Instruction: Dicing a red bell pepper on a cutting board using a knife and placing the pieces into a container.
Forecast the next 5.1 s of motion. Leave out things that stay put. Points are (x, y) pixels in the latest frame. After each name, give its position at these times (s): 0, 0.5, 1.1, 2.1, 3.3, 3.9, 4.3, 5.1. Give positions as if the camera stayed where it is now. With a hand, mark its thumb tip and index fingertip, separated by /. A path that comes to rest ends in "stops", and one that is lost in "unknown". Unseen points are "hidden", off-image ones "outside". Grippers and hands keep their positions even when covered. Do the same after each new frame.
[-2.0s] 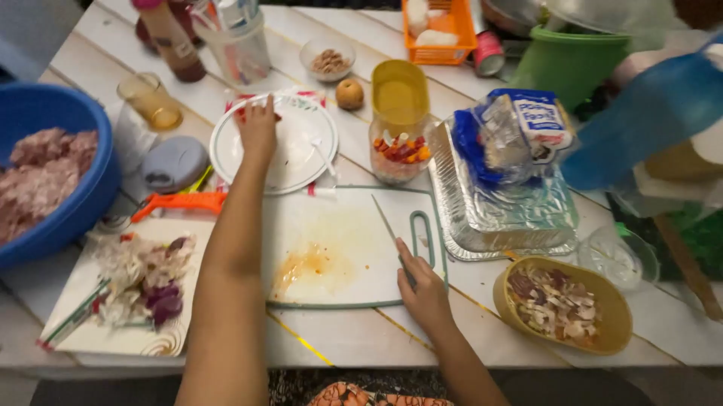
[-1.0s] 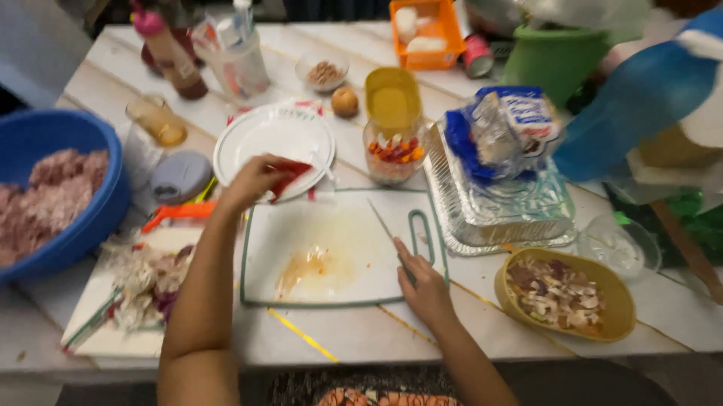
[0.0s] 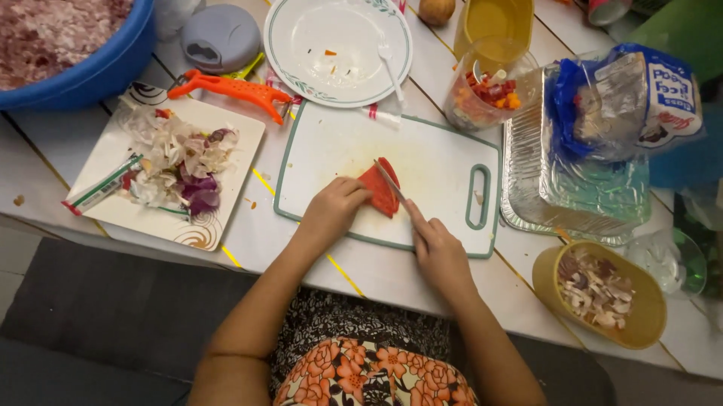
kitchen knife with gray-green handle: (400, 196) (392, 203) (370, 182) (378, 205) (410, 200) (391, 210) stops
red bell pepper piece: (381, 187) (377, 184) (371, 178) (368, 184) (366, 193) stops
dark red bell pepper wedge: hidden hidden hidden hidden (337, 158) (341, 136) stops
left hand: (363, 199)/(368, 198) (361, 199)/(366, 194) (353, 188)/(357, 190) (348, 194)/(354, 190) (352, 201)/(358, 186) (361, 208)/(365, 207) (358, 194)/(364, 187) (356, 191)/(362, 192)
right hand: (417, 233)/(406, 200) (412, 240)/(398, 208) (395, 224)/(375, 186) (413, 251)/(383, 212) (422, 241)/(418, 208) (406, 254)/(404, 221) (402, 250)/(396, 217) (406, 253)/(397, 221)

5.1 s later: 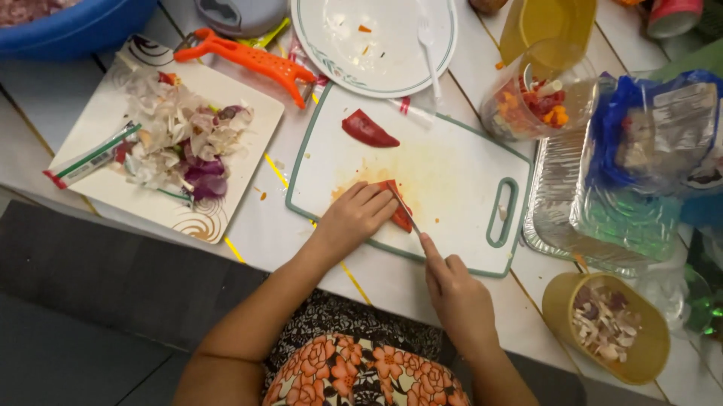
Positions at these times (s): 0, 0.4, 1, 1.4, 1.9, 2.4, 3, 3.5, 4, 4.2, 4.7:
kitchen knife with gray-green handle: (415, 227) (414, 232) (424, 248) (422, 248) (422, 238) (418, 237) (411, 229) (391, 222) (403, 229) stops
red bell pepper piece: (396, 206) (397, 205) (392, 201) (393, 202) (390, 201) (386, 203) (379, 203) (375, 202) (376, 197) (375, 196) (372, 190)
left hand: (386, 201)/(393, 204) (384, 209)/(390, 203) (380, 202)/(388, 196) (369, 212)/(386, 197) (369, 210)/(383, 196) (369, 211)/(380, 194) (366, 202)/(375, 199) (368, 205)/(371, 204) (359, 202)/(366, 207) (357, 205)/(371, 191) (359, 201)/(366, 183)
right hand: (427, 271)/(424, 237) (439, 280)/(420, 240) (449, 302)/(434, 261) (457, 312)/(433, 258) (439, 284)/(432, 248) (434, 286)/(430, 250) (425, 273)/(418, 239) (409, 263)/(392, 230) (425, 278)/(413, 240) (421, 276)/(408, 238) (434, 277)/(411, 237)

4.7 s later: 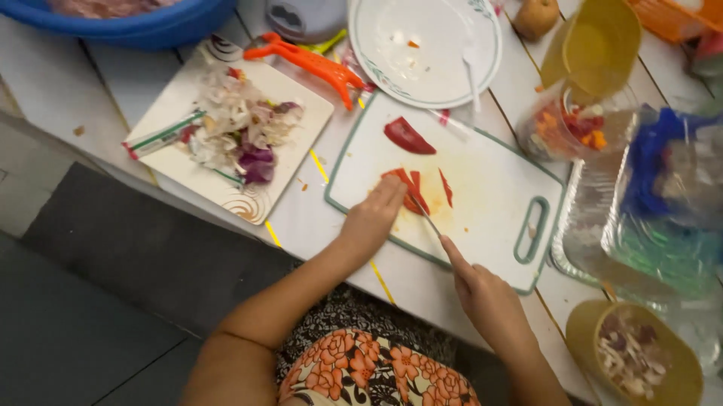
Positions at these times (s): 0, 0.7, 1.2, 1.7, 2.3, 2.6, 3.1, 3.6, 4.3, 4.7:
kitchen knife with gray-green handle: (435, 229) (429, 219) (424, 205) (432, 228) (427, 213) (439, 238) (435, 224) (423, 217) (427, 213) (437, 224)
left hand: (394, 201)/(403, 185) (410, 202)/(401, 181) (411, 206)/(406, 184) (410, 207)/(405, 188) (407, 209)/(402, 188) (406, 210)/(403, 189) (397, 212)/(405, 201) (396, 210)/(402, 201) (404, 208)/(402, 207) (397, 208)/(401, 206)
right hand: (461, 280)/(443, 238) (450, 268)/(437, 226) (438, 249)/(425, 209) (452, 279)/(438, 237) (441, 256)/(429, 219) (461, 288)/(450, 248) (450, 267)/(444, 233) (438, 256)/(429, 229) (450, 254)/(435, 218) (463, 272)/(447, 231)

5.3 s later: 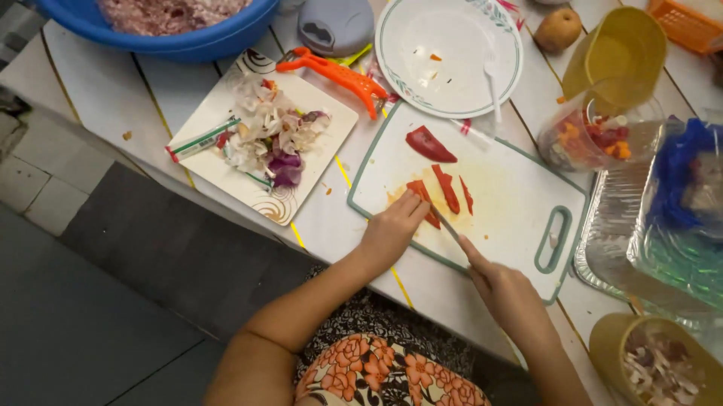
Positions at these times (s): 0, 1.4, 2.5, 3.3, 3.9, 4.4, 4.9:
kitchen knife with gray-green handle: (451, 230) (442, 215) (437, 214) (454, 242) (459, 251) (476, 220) (505, 237)
red bell pepper piece: (425, 203) (422, 204) (421, 201) (426, 203) (434, 201) (440, 197) (449, 200)
left hand: (415, 215)/(426, 205) (416, 216)/(422, 208) (415, 212)/(424, 208) (418, 214)/(424, 210) (416, 204)/(424, 209) (426, 213)/(431, 212) (435, 185)/(450, 177)
right hand: (472, 275)/(462, 234) (452, 258)/(446, 223) (459, 256)/(441, 216) (484, 298)/(464, 253) (504, 324)/(470, 264) (487, 267)/(486, 229) (510, 283)/(514, 247)

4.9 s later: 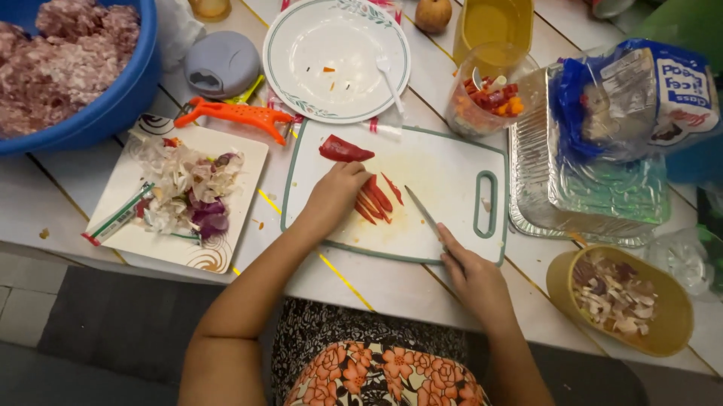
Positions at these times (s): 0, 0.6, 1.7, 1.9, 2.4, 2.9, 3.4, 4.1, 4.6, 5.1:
kitchen knife with gray-green handle: (429, 220) (433, 224) (434, 226) (432, 224) (434, 223) (431, 229) (419, 230) (414, 227) (409, 229) (409, 234)
red bell pepper piece: (373, 200) (376, 206) (371, 205) (371, 205) (376, 207) (378, 209) (370, 211) (373, 215) (373, 216) (369, 221)
left hand: (357, 189)/(369, 178) (366, 176)/(371, 174) (362, 165)/(360, 158) (368, 157)/(374, 147) (375, 194)/(378, 189) (376, 220)/(385, 200) (358, 220)/(358, 192) (371, 227)/(376, 197) (375, 230)/(372, 208) (361, 238)/(361, 218)
right hand: (445, 261)/(440, 227) (446, 262)/(443, 226) (447, 264)/(444, 227) (445, 262)/(443, 225) (446, 261)/(444, 224) (438, 268)/(438, 232) (427, 271)/(425, 236) (420, 272)/(423, 237) (415, 273)/(418, 236) (415, 276)/(419, 240)

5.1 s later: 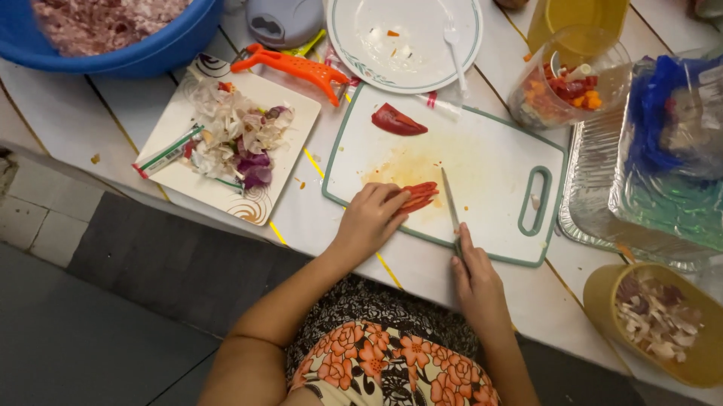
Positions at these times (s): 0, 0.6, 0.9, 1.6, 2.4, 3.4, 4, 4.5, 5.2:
kitchen knife with gray-green handle: (454, 217) (439, 222) (439, 221) (443, 220) (444, 219) (434, 221) (419, 196) (422, 203) (428, 215)
left hand: (404, 213)/(408, 193) (406, 209)/(407, 192) (405, 209)/(406, 191) (407, 213)/(409, 189) (404, 220)/(397, 188) (408, 209)/(410, 193) (407, 197)/(406, 189) stops
right hand: (454, 261)/(464, 225) (439, 265)/(445, 227) (438, 267)/(444, 227) (444, 264)/(450, 225) (447, 263)/(455, 226) (440, 264)/(443, 231) (428, 240)/(425, 206) (434, 253)/(429, 216) (439, 264)/(440, 228)

